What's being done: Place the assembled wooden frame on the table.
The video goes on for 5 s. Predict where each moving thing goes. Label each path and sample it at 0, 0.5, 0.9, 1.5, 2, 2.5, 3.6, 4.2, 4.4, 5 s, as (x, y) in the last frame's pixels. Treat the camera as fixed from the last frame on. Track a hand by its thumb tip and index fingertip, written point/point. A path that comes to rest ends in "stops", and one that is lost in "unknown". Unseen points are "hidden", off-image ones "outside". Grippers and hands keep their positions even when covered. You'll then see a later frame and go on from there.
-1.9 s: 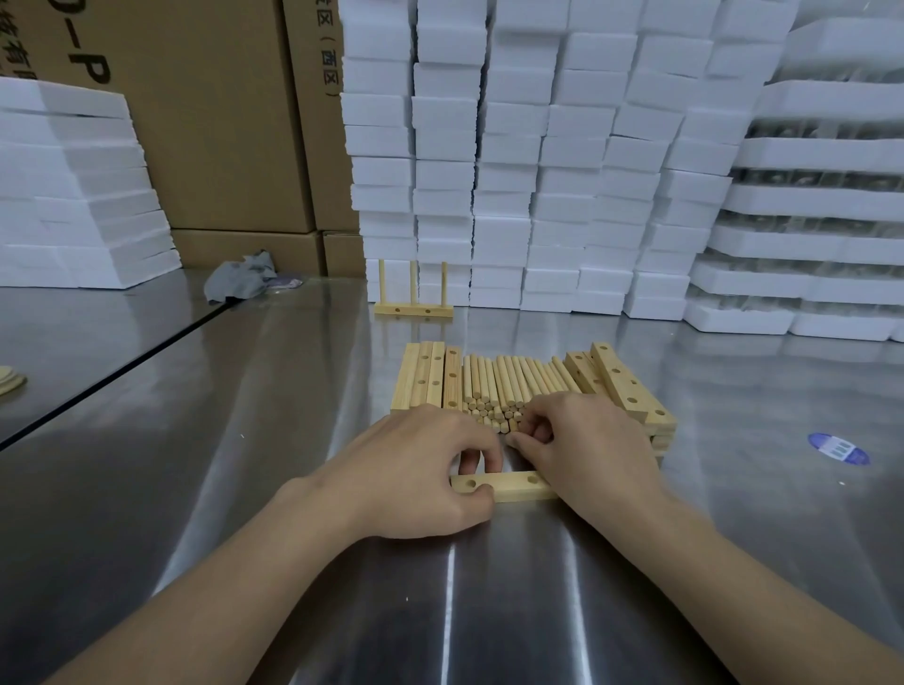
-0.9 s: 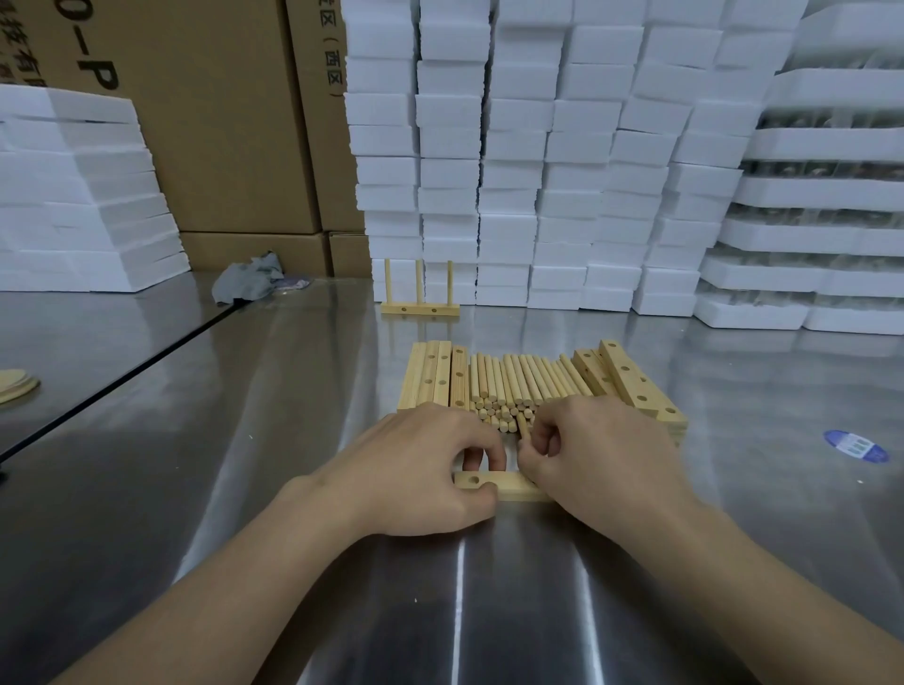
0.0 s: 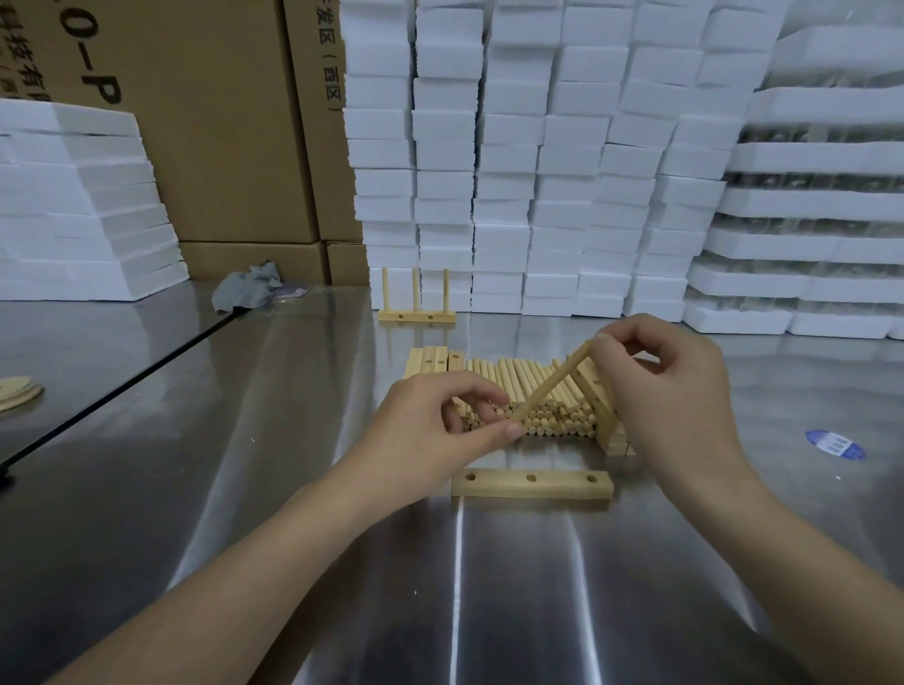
darker wooden dowel: (552, 380) (524, 377) (546, 373) (508, 360) (509, 365) (488, 382) (475, 437) stops
left hand: (519, 424)/(514, 410) (500, 403)/(490, 396) (497, 396)/(498, 382) (466, 367)/(464, 356) (467, 385)/(474, 366) (459, 358)/(454, 340) (475, 399)/(489, 380) (477, 402)/(491, 397) (483, 388)/(503, 401) (480, 390)/(520, 400)
right hand: (599, 345)/(589, 360) (555, 349)/(543, 359) (530, 381)/(513, 372) (554, 357)/(542, 350) (556, 358)/(544, 348) (515, 416)/(518, 407) (474, 456)/(472, 471) (463, 465)/(467, 468) (463, 468)/(477, 478) (463, 467)/(488, 481)

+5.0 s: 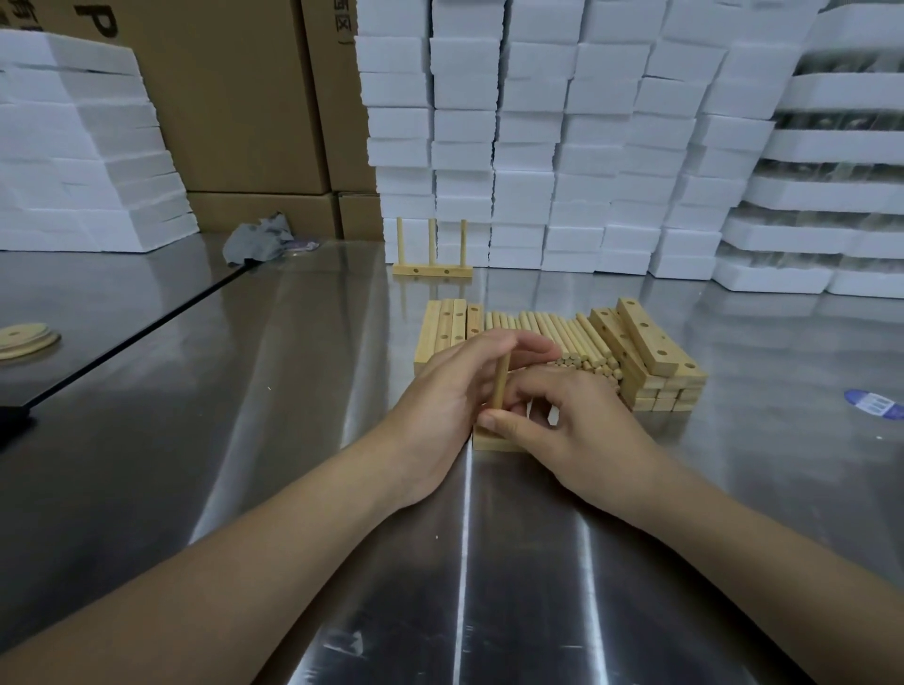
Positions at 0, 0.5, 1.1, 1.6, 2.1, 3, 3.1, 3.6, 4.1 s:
darker wooden dowel: (500, 386) (498, 391) (499, 389) (503, 387) (496, 389) (473, 394) stops
pale wooden dowel: hidden hidden hidden hidden hidden hidden hidden (593, 379) (563, 297)
left hand: (506, 338)/(547, 350) (506, 347)/(537, 327) (507, 349)/(530, 327) (512, 340)/(543, 351) (505, 335)/(529, 356) (494, 331)/(518, 357) (495, 334)/(516, 358) (494, 335)/(515, 359) (507, 306)/(509, 292)
right hand: (485, 417)/(510, 432) (490, 394)/(487, 395) (493, 397)/(486, 400) (491, 404)/(483, 394) (602, 344)/(594, 346) (567, 390)/(578, 383) (566, 391)/(577, 387) (592, 371)/(605, 378) (620, 296)/(622, 292)

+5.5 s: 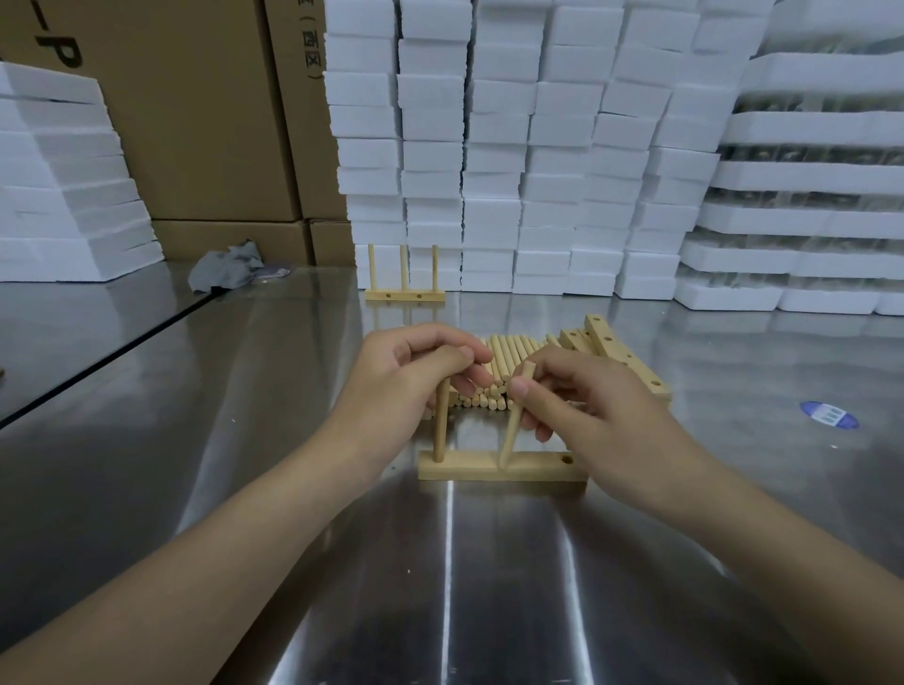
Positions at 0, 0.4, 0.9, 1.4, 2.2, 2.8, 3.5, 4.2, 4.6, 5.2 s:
pale wooden dowel: (516, 415) (514, 414) (510, 418) (503, 424) (511, 419) (495, 423) (496, 419) (498, 420) (489, 423) (489, 423)
tan wooden dowel: hidden hidden hidden hidden hidden hidden hidden (550, 407) (562, 380) (519, 321)
left hand: (464, 349)/(486, 360) (482, 369)/(519, 353) (482, 363)/(520, 364) (472, 365)/(515, 372) (499, 377)/(528, 390) (493, 385)/(499, 386) (487, 390)/(499, 385) (490, 392)/(500, 388) (495, 383)/(514, 356) (471, 342)/(474, 325)
right hand: (513, 380)/(525, 412) (511, 386)/(519, 407) (491, 412)/(510, 435) (485, 416)/(507, 438) (492, 434)/(503, 443) (556, 409)/(564, 399) (540, 404)/(554, 400) (546, 407)/(560, 420) (597, 329)/(598, 344) (564, 327)/(563, 309)

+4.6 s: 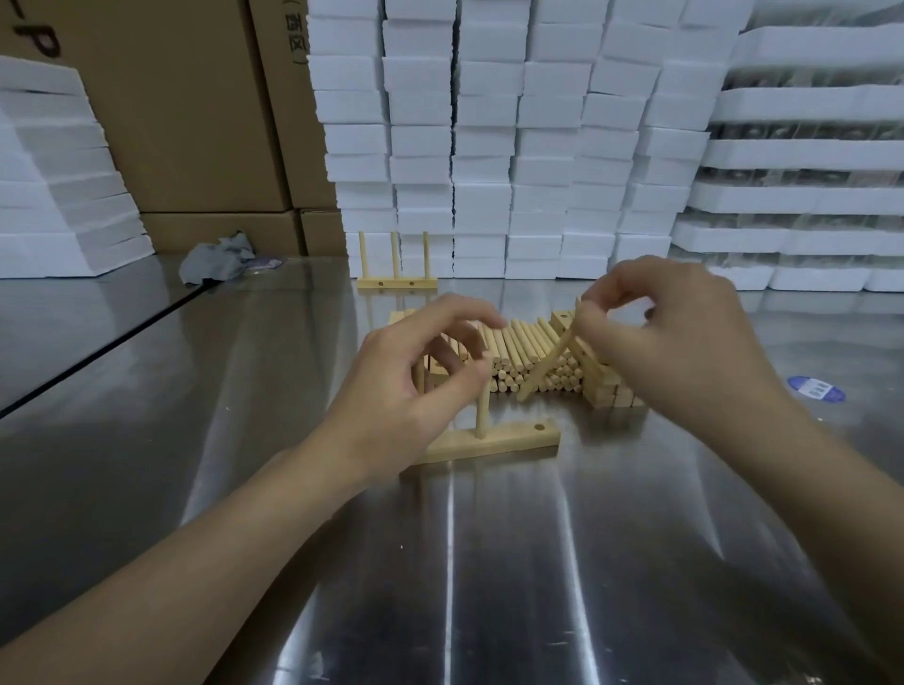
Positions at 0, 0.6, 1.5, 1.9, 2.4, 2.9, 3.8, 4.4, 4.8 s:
tan wooden dowel: (549, 359) (506, 302) (510, 307) (511, 308) (507, 305) (511, 294) (558, 381) (545, 403) (547, 404)
left hand: (483, 363)/(501, 336) (459, 324)/(462, 307) (462, 333)/(456, 308) (463, 329)/(453, 301) (448, 322)/(455, 298) (456, 323)/(455, 307) (486, 342)/(477, 346) (488, 346)/(475, 360) (487, 345)/(477, 363)
right hand: (583, 308)/(584, 323) (550, 307)/(549, 289) (551, 316)/(559, 293) (547, 325)/(561, 302) (546, 317)/(552, 290) (562, 301)/(560, 277) (554, 315)/(568, 362) (535, 353)/(551, 380) (539, 358)/(554, 384)

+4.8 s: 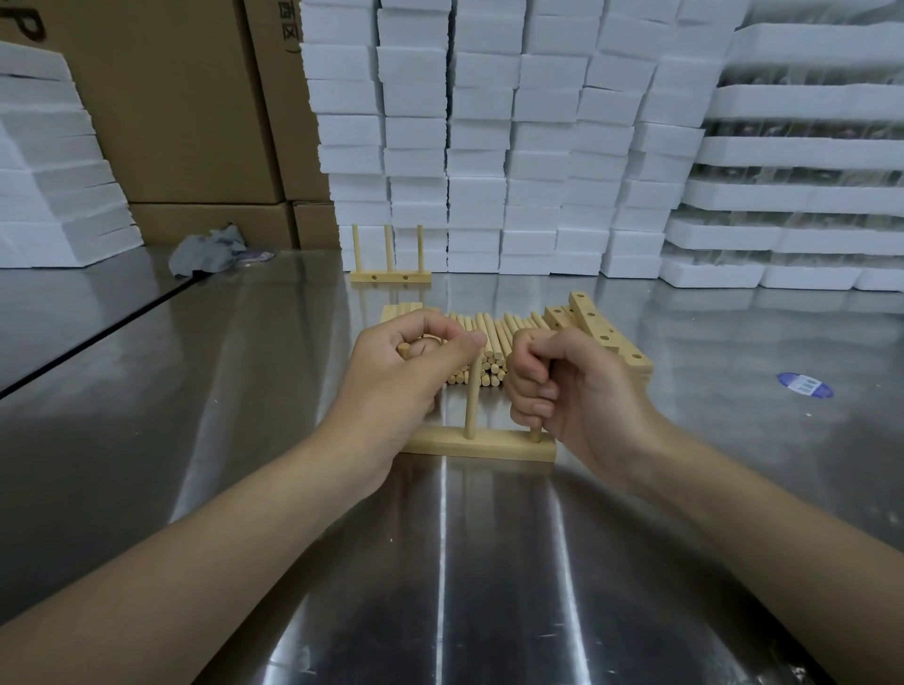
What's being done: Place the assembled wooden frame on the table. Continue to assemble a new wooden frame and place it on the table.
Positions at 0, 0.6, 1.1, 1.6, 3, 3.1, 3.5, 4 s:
wooden base bar with three holes: (473, 443) (474, 441) (470, 441) (436, 271) (459, 273) stops
darker wooden dowel: hidden hidden (406, 391) (383, 195) (437, 247) stops
pale wooden dowel: (472, 395) (473, 393) (473, 393) (457, 211) (469, 247) stops
tan wooden dowel: (538, 397) (541, 396) (542, 387) (526, 224) (498, 246) stops
left hand: (479, 338)/(468, 356) (483, 335)/(471, 354) (341, 263)/(372, 296) (332, 299)/(353, 322) (344, 301)/(356, 329) (342, 302)/(356, 328) (347, 302)/(357, 330) (349, 308)/(358, 329)
right hand: (531, 351)/(545, 377) (528, 353)/(525, 380) (508, 439)/(507, 392) (487, 294)/(486, 280) unknown

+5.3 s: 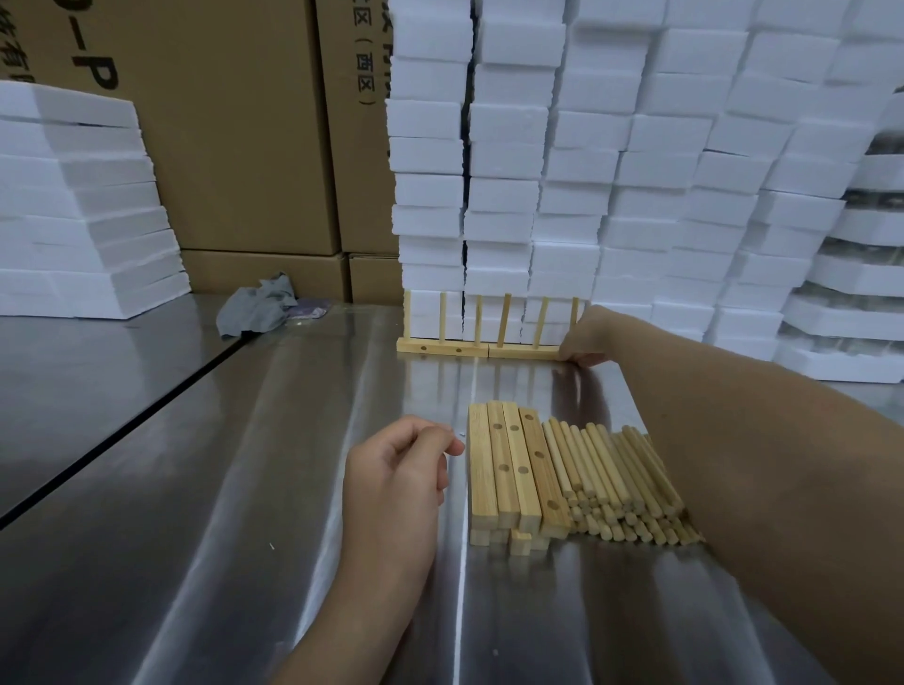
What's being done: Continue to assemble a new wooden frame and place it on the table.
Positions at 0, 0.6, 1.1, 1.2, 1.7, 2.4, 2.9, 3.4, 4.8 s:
wooden base bar with three holes: (831, 511) (831, 511) (797, 485) (785, 478) (636, 604) (634, 594) (634, 594) (634, 594) (625, 587)
light wooden dowel: hidden hidden hidden hidden hidden hidden hidden (739, 472) (590, 559)
left hand: (449, 430)/(460, 465) (493, 447)/(498, 420) (579, 522)/(558, 450) (580, 511)/(561, 446) (478, 421)/(500, 427) (527, 454)/(530, 446) (512, 449)/(528, 451) (539, 472)/(553, 464) (590, 493)/(607, 487)
right hand: (568, 361)/(573, 354) (806, 332)/(789, 337) (745, 457)/(764, 452) (746, 469)/(755, 456) (715, 610)/(691, 594) (722, 494)/(699, 454) (703, 518)/(699, 462) (806, 437)/(785, 444) (613, 629)/(597, 592)

